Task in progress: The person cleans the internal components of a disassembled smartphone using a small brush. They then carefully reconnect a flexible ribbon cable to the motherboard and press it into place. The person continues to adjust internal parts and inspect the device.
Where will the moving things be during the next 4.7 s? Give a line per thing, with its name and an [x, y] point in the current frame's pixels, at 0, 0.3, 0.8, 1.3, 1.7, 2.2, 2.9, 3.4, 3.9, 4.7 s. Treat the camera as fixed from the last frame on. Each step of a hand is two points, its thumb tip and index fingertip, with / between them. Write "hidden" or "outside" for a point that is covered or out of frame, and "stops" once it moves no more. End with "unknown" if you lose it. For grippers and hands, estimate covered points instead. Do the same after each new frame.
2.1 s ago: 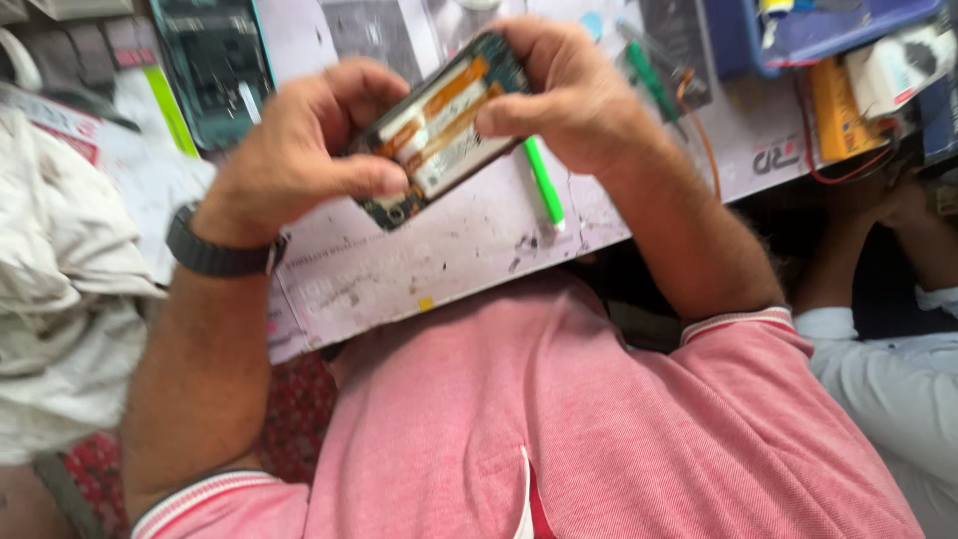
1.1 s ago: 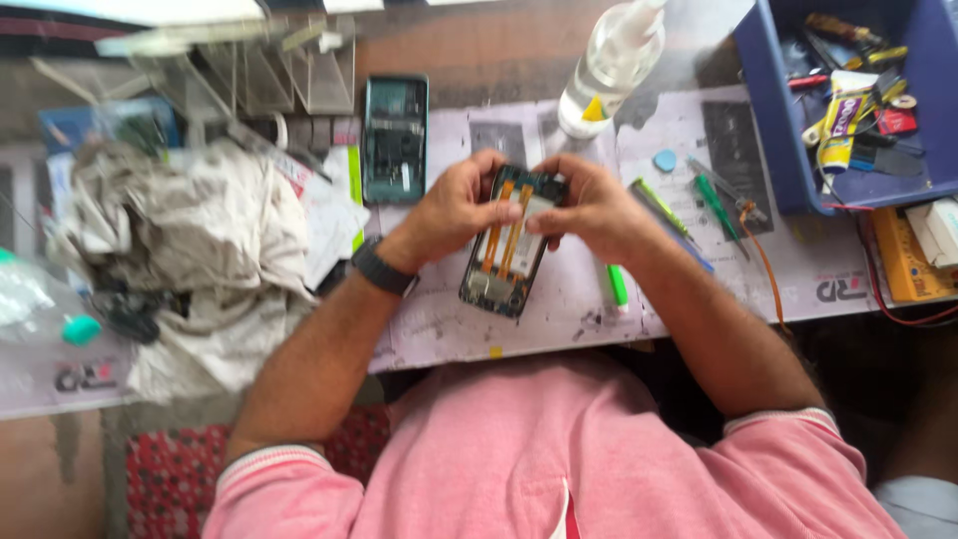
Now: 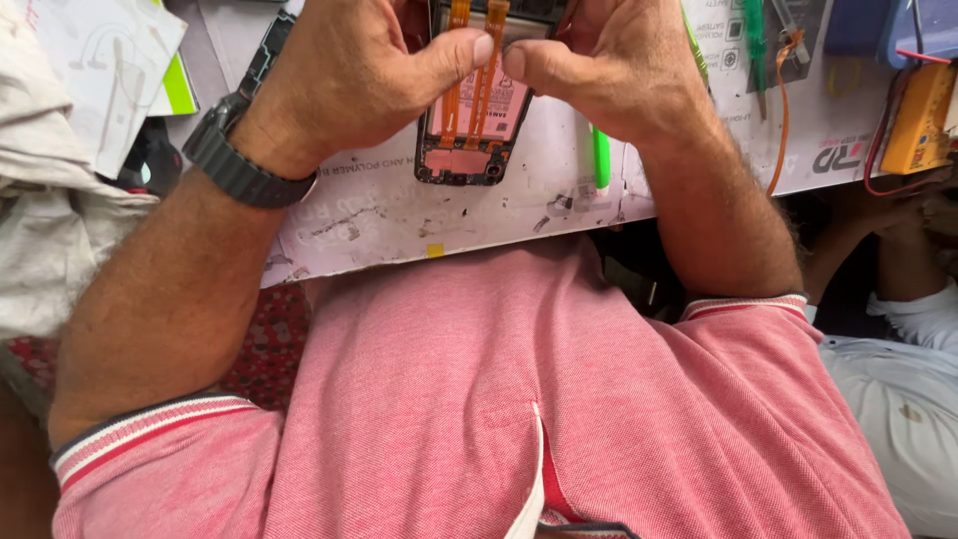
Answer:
opened smartphone with orange ribbon cables: [479, 78] [487, 104] [485, 111] [494, 121] [403, 145] [455, 61] [495, 67] [498, 73] [504, 78] [505, 80]
left hand: [482, 42]/[474, 36] [492, 78]/[484, 62] [482, 69]/[481, 71] [481, 65]/[471, 82] [373, 104]/[354, 81] [435, 2]/outside [485, 27]/outside [487, 36]/[489, 14] [482, 57]/[493, 21] [494, 70]/[494, 27]
right hand: [511, 54]/[511, 30] [518, 63]/[506, 47] [514, 67]/[505, 49] [509, 76]/[507, 77] [402, 99]/[399, 71] [466, 18]/outside [524, 45]/[528, 21] [527, 53]/[532, 29] [521, 66]/[533, 32] [520, 75]/[535, 35]

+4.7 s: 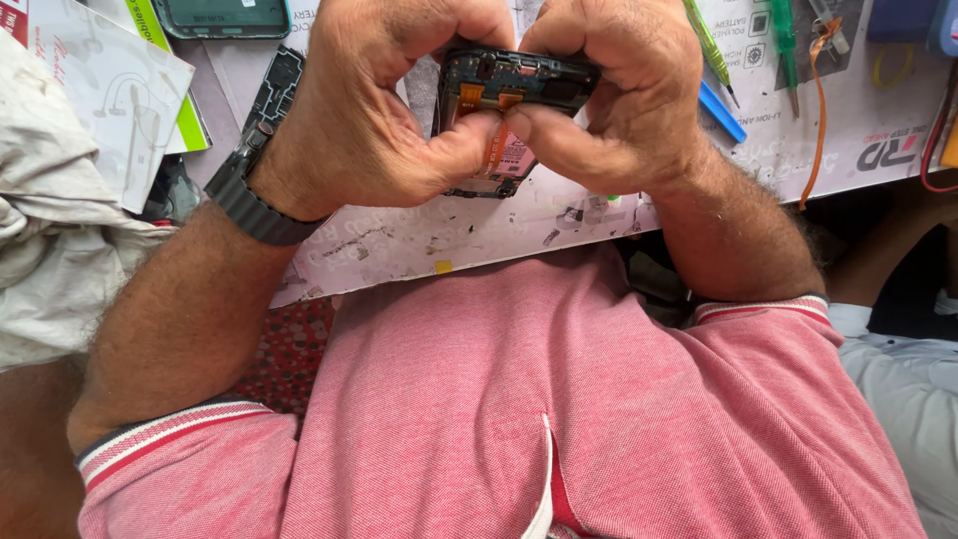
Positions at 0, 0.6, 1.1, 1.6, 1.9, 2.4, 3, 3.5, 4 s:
opened smartphone with orange ribbon cables: [501, 123] [495, 111] [499, 114] [500, 108] [503, 112] [500, 110] [503, 111] [499, 102] [496, 88]
left hand: [489, 114]/[488, 72] [487, 90]/[489, 38] [486, 88]/[495, 45] [479, 86]/[495, 36] [474, 84]/[494, 39] [484, 71]/[497, 44] [482, 73]/[497, 44] [479, 64]/[496, 26] [481, 38]/[473, 51]
right hand: [519, 109]/[537, 68] [520, 98]/[531, 42] [530, 96]/[539, 58] [544, 75]/[530, 39] [533, 75]/[541, 48] [540, 71]/[532, 42] [546, 69]/[538, 39] [538, 55]/[515, 26] [528, 40]/[525, 49]

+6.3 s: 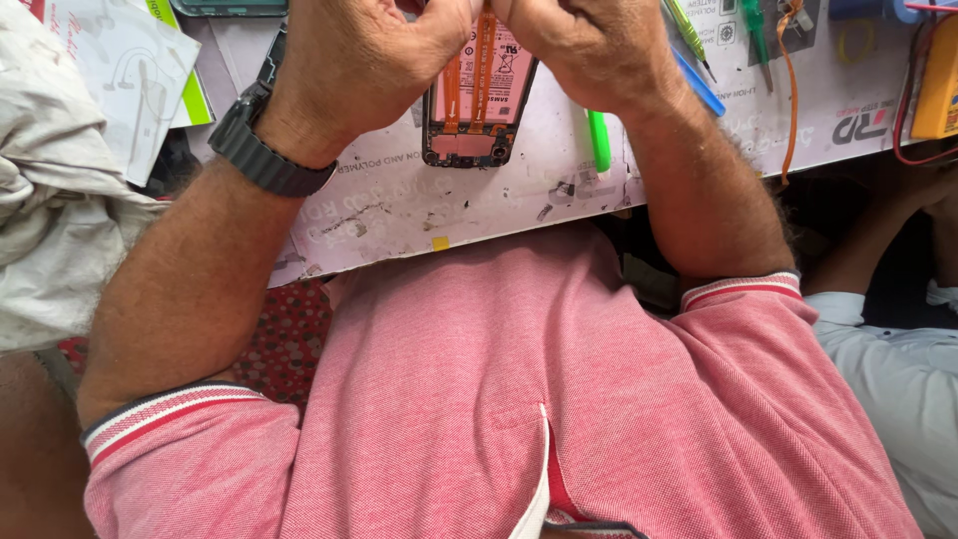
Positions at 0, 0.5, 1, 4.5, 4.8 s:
opened smartphone with orange ribbon cables: [477, 60] [478, 60] [479, 60] outside outside

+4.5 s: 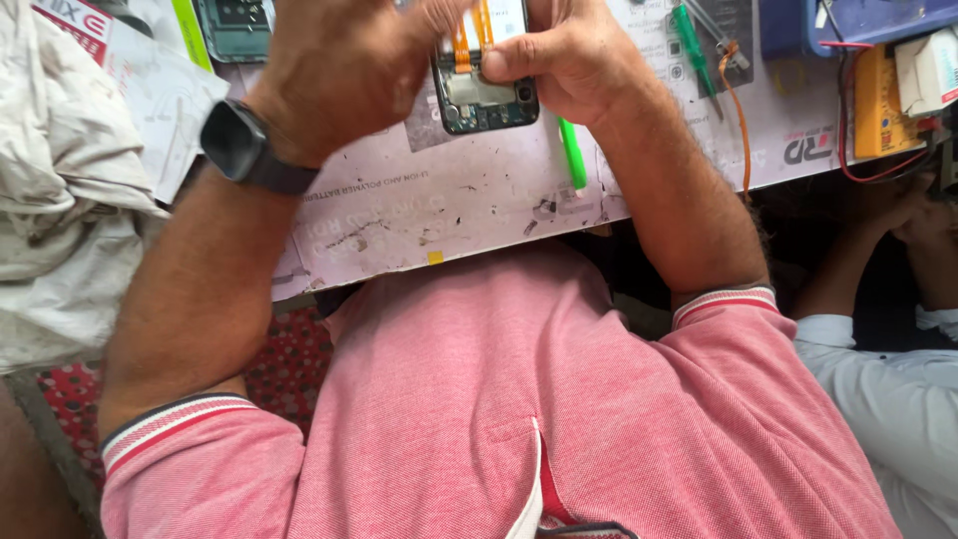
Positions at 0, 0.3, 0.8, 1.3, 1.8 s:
opened smartphone with orange ribbon cables: [482, 37] [468, 11] [493, 14] [385, 77] [308, 93]
left hand: [413, 31]/[437, 14] [443, 31]/outside [451, 6]/outside outside/[391, 37] [297, 28]/[358, 67]
right hand: [488, 60]/[465, 13] [564, 7]/[508, 8] [497, 47]/[515, 23] [457, 148]/[446, 118] [677, 148]/[707, 143]

